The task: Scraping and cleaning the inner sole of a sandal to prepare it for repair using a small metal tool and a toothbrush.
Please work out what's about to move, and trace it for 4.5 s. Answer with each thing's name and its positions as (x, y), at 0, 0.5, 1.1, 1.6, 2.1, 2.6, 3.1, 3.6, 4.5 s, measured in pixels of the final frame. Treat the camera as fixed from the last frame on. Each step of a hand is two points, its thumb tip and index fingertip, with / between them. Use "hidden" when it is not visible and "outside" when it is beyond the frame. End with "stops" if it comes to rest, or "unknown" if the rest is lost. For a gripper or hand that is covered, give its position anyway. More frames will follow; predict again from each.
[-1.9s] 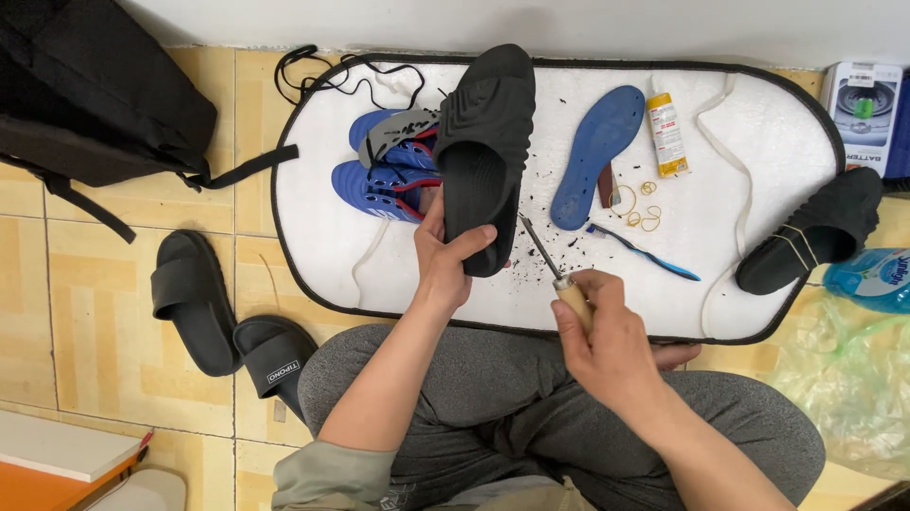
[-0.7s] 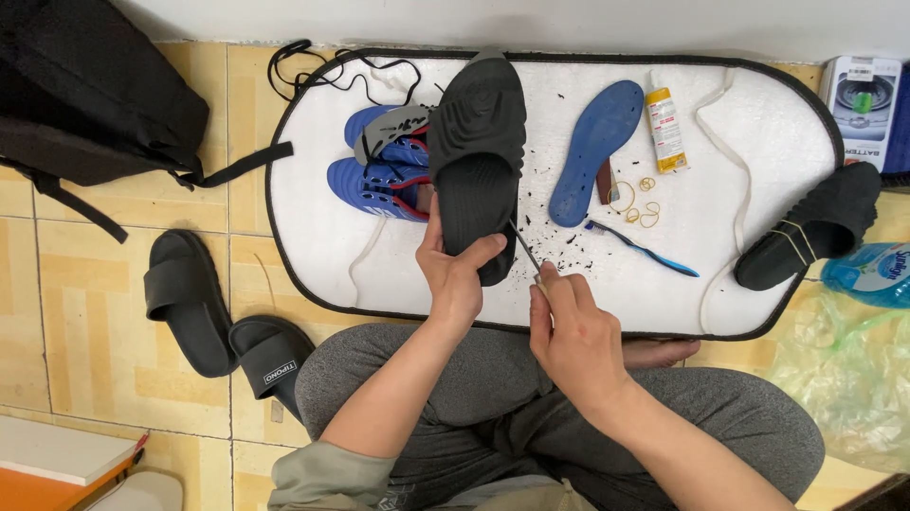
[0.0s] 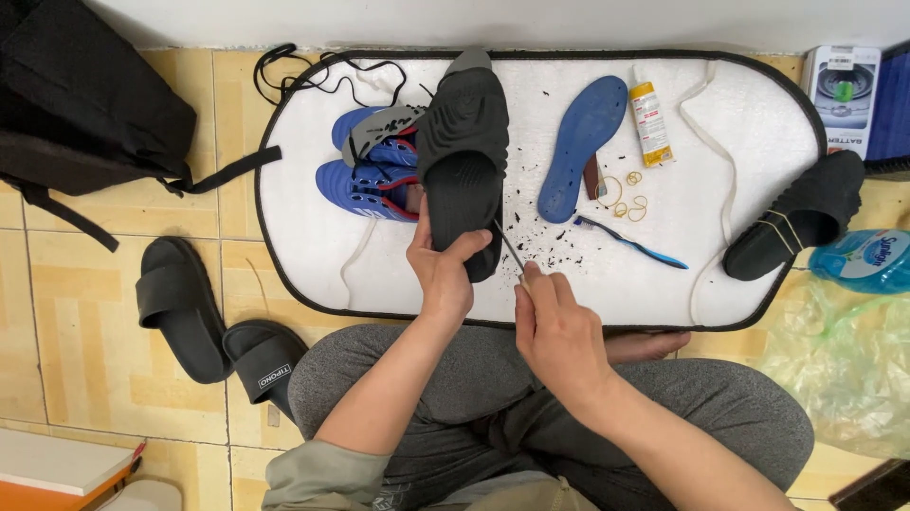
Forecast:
black ridged slide sandal: (464, 168) (456, 170) (495, 182) (514, 197) (513, 198) (497, 185) (483, 176) (477, 172) (470, 172)
wooden-handled metal tool: (525, 275) (523, 276) (582, 255) (597, 245) (580, 255) (549, 280) (530, 300) (533, 298) (537, 290)
left hand: (489, 226)/(428, 186) (482, 224)/(431, 187) (477, 233)/(478, 205) (480, 242)/(493, 215) (482, 242)/(492, 213) (486, 236)/(478, 203) (472, 231)/(462, 187) stops
right hand: (518, 287)/(525, 267) (515, 284)/(522, 267) (583, 268)/(584, 246) (617, 253)/(598, 238) (604, 262)/(586, 248) (559, 288)/(551, 272) (546, 322)/(534, 284) (550, 317)/(541, 281) (542, 306)/(540, 277)

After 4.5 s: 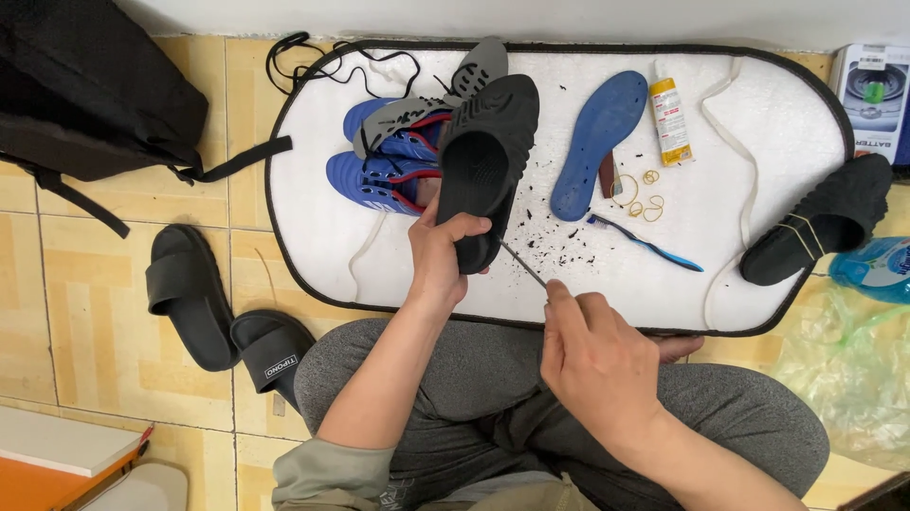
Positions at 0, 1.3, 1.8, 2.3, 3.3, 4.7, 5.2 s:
black ridged slide sandal: (485, 168) (547, 203) (490, 183) (483, 195) (472, 170) (472, 159) (457, 164)
wooden-handled metal tool: (552, 292) (584, 260) (574, 264) (555, 272) (590, 249) (579, 327) (559, 316)
left hand: (479, 224)/(472, 183) (574, 301)/(521, 212) (531, 264)/(524, 223) (525, 272)/(526, 236) (526, 252)/(509, 205) (518, 246)/(499, 200) (507, 241)/(489, 203)
right hand: (556, 309)/(555, 279) (563, 274)/(586, 245) (547, 295)/(557, 241) (536, 290)/(541, 247) (585, 253)/(569, 237) (585, 348)/(599, 329) (565, 335)/(579, 321)

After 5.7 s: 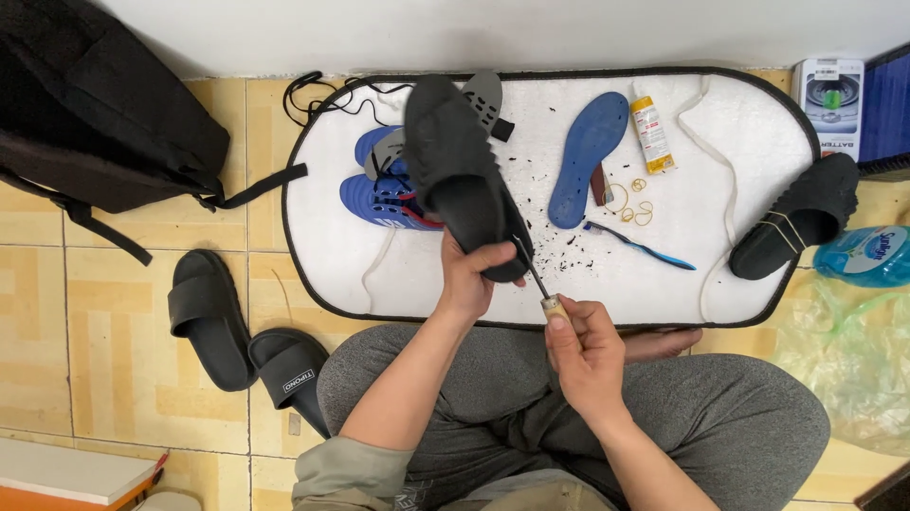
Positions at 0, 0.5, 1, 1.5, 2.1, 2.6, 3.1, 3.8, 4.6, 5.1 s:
black ridged slide sandal: (461, 177) (457, 170) (448, 172) (448, 176) (452, 182) (445, 179) (442, 181) (451, 182) (464, 188) (448, 184)
wooden-handled metal tool: (547, 299) (610, 244) (560, 289) (552, 292) (543, 294) (543, 300) (536, 285) (536, 279) (536, 280) (538, 297)
left hand: (517, 250)/(492, 229) (498, 236)/(483, 219) (493, 234)/(477, 219) (496, 234)/(478, 222) (499, 246)/(486, 220) (502, 242)/(482, 228) (496, 235)/(477, 224) (509, 239)/(482, 225) (513, 245)/(485, 229) (497, 243)/(477, 228)
right hand: (555, 319)/(555, 306) (611, 259)/(621, 247) (561, 303)/(570, 287) (554, 305)/(560, 292) (545, 309)/(558, 293) (541, 310)/(551, 298) (531, 291)/(544, 278) (534, 287)/(545, 277) (530, 289)/(541, 279) (536, 309)/(544, 298)

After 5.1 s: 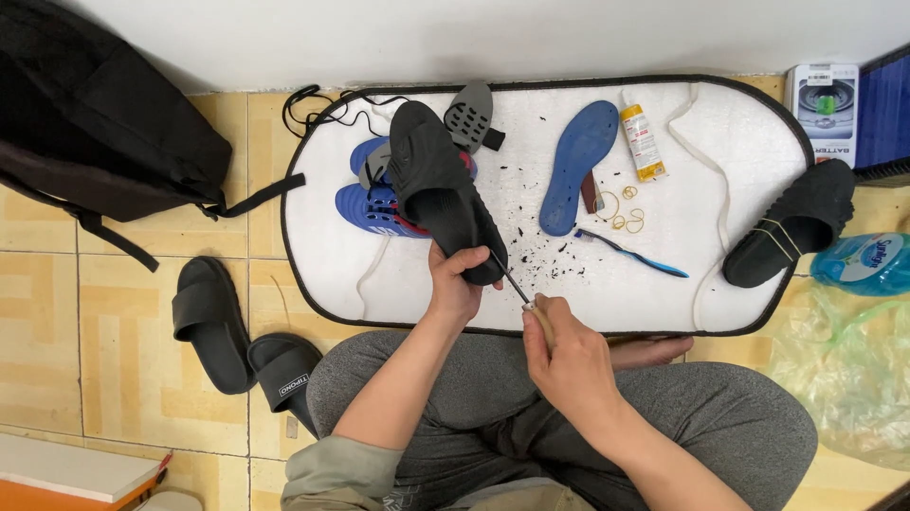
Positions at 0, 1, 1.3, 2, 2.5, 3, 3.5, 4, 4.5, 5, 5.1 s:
black ridged slide sandal: (441, 192) (439, 194) (440, 196) (456, 198) (458, 204) (465, 206) (474, 202) (504, 217) (491, 208) stops
wooden-handled metal tool: (528, 304) (520, 299) (513, 295) (516, 295) (531, 295) (534, 294) (595, 291) (596, 276) (576, 288) stops
left hand: (488, 249)/(469, 235) (491, 255)/(473, 237) (490, 253)/(473, 236) (502, 261)/(483, 240) (501, 260)/(481, 239) (503, 264)/(487, 243) (499, 256)/(490, 235) (494, 263)/(502, 249) (499, 261)/(492, 242) stops
right hand: (525, 316)/(535, 304) (518, 305)/(535, 293) (515, 302)/(528, 292) (517, 295)/(531, 286) (519, 292)/(533, 280) (520, 293)/(534, 289) (578, 281)/(577, 279) (587, 275)/(589, 266) (555, 302)/(562, 291) stops

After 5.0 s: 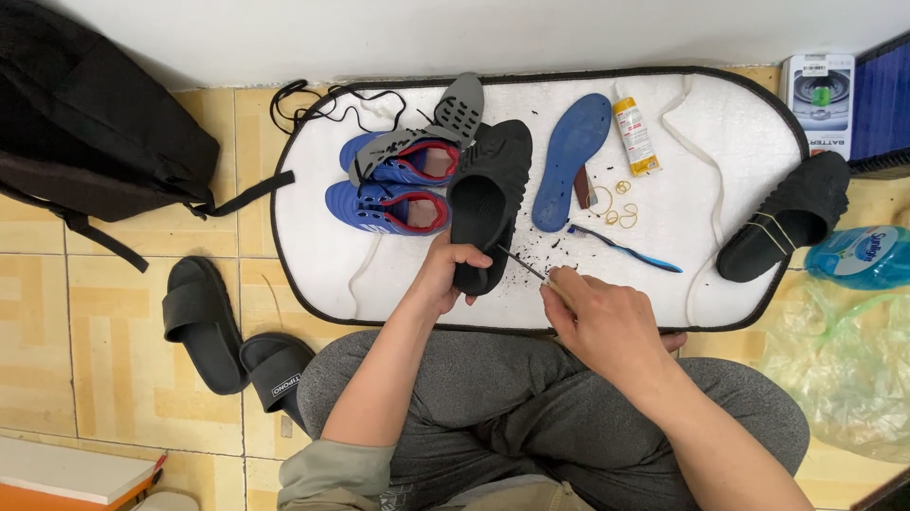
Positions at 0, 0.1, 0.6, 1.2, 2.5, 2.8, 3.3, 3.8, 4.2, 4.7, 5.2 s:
black ridged slide sandal: (488, 204) (488, 206) (482, 201) (479, 193) (443, 167) (434, 166) (440, 167) (436, 160) stops
wooden-handled metal tool: (549, 282) (543, 286) (538, 299) (519, 307) (593, 277) (601, 241) stops
blue and white toothbrush: (626, 248) (626, 248) (626, 248) (626, 248) (626, 248) (619, 246) (545, 220) hidden hidden hidden hidden
left hand: (490, 259)/(485, 239) (490, 260)/(485, 240) (489, 260)/(479, 237) (488, 253)/(477, 230) (471, 237)/(454, 209) (465, 241)/(449, 208) (471, 245)/(455, 210) (479, 234)/(451, 201) (478, 230)/(446, 200) stops
right hand: (549, 291)/(554, 283) (553, 296)/(556, 287) (544, 306)/(548, 294) (544, 313)/(548, 301) (606, 272)/(603, 262) (627, 249)/(638, 232) (603, 220)/(601, 213) (534, 242)/(532, 241) (542, 264)/(542, 277) (551, 265)/(551, 278) (556, 261)/(559, 274)

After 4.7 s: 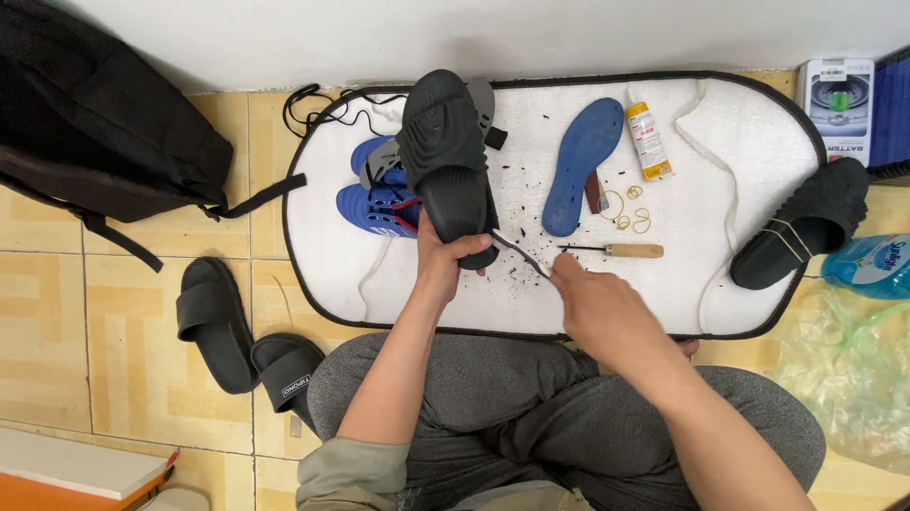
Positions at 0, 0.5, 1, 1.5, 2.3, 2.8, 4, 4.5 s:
black ridged slide sandal: (446, 168) (445, 169) (456, 170) (447, 171) (448, 172) (472, 192) (509, 204) (521, 210)
blue and white toothbrush: (549, 277) (559, 274) (555, 265) (562, 286) (573, 267) (553, 253) (568, 232) (563, 265)
left hand: (486, 235)/(453, 205) (485, 234)/(453, 207) (493, 237)/(460, 209) (486, 239)/(454, 210) (474, 233)/(462, 215) (470, 238)/(475, 240) (491, 236)/(490, 249) (499, 245)/(494, 252)
right hand: (562, 274)/(561, 286) (566, 270)/(569, 283) (559, 264)/(558, 277) (563, 280)/(556, 293) (574, 266)/(569, 269) (554, 245)/(547, 239) (581, 231)/(577, 234) (575, 246)/(575, 244)

